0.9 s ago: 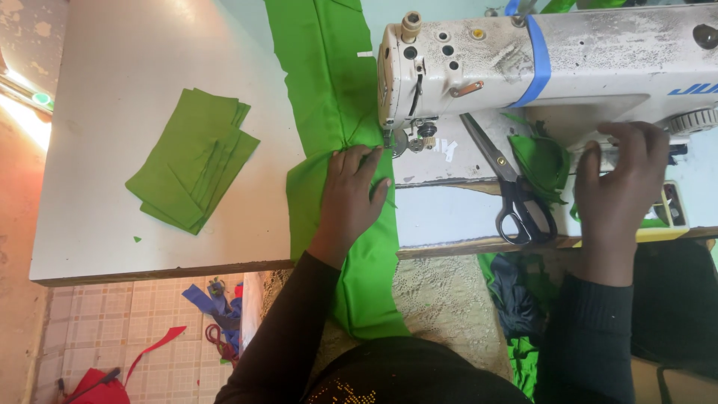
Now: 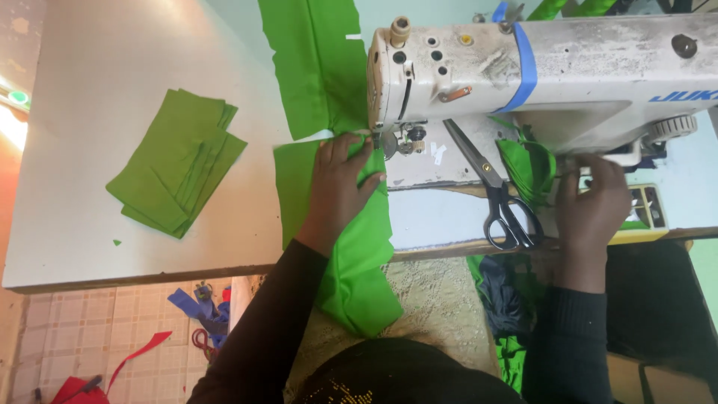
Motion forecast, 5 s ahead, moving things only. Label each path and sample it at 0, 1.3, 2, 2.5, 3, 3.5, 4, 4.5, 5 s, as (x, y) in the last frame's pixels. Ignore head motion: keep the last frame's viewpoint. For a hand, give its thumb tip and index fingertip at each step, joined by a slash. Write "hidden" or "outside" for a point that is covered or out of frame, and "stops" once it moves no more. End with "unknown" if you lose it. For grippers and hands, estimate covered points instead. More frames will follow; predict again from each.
green seamed fabric panel: (337, 229) (332, 200) (332, 203) (333, 202) (332, 203) (334, 203) (334, 204) (332, 203) (333, 173)
small white label: hidden hidden (384, 202) (387, 199) (382, 189) (383, 193) (381, 200) (377, 201) (378, 163)
left hand: (381, 174)/(368, 139) (373, 193)/(377, 176) (378, 205)/(385, 193) (375, 200)/(372, 198) (369, 194)/(376, 183) (374, 197)/(375, 196) (373, 200)/(366, 201) (371, 201)/(359, 187) (371, 167)/(358, 150)
right hand: (579, 169)/(578, 153) (443, 150)/(451, 142) (388, 205)/(393, 200) (390, 211)/(394, 201) (383, 242)/(384, 225) (383, 242)/(384, 225) (382, 245)/(386, 231) (375, 232)/(381, 205) (378, 195)/(379, 171)

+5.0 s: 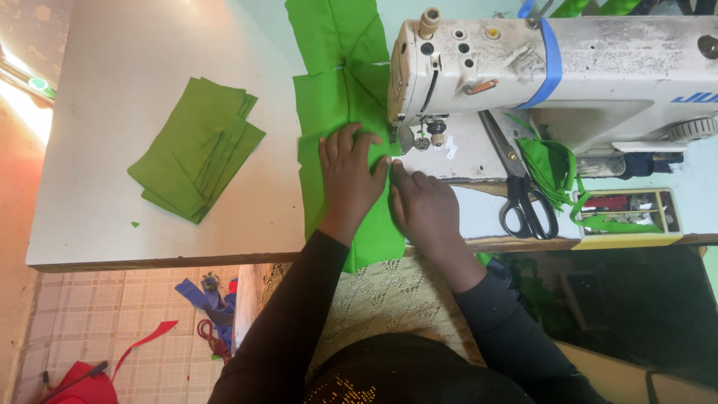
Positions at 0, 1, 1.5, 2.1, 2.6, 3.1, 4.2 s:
green seamed fabric panel: (349, 166) (356, 134) (357, 139) (346, 136) stops
small white label: (394, 158) (384, 121) stops
small folded green fabric piece: hidden (471, 189) (418, 217) (395, 218) (402, 214) (398, 212) (391, 185)
left hand: (386, 162)/(376, 144) (423, 205)/(432, 187) (415, 247)/(426, 202) (397, 215)/(402, 213) (398, 220)/(404, 212) (397, 213)/(404, 207) (374, 200)/(384, 186)
right hand: (394, 189)/(395, 166) (486, 197)/(476, 189) (400, 228)/(393, 221) (415, 208)/(404, 210) (409, 215)/(400, 214) (410, 205)/(407, 207) (402, 172)/(398, 167)

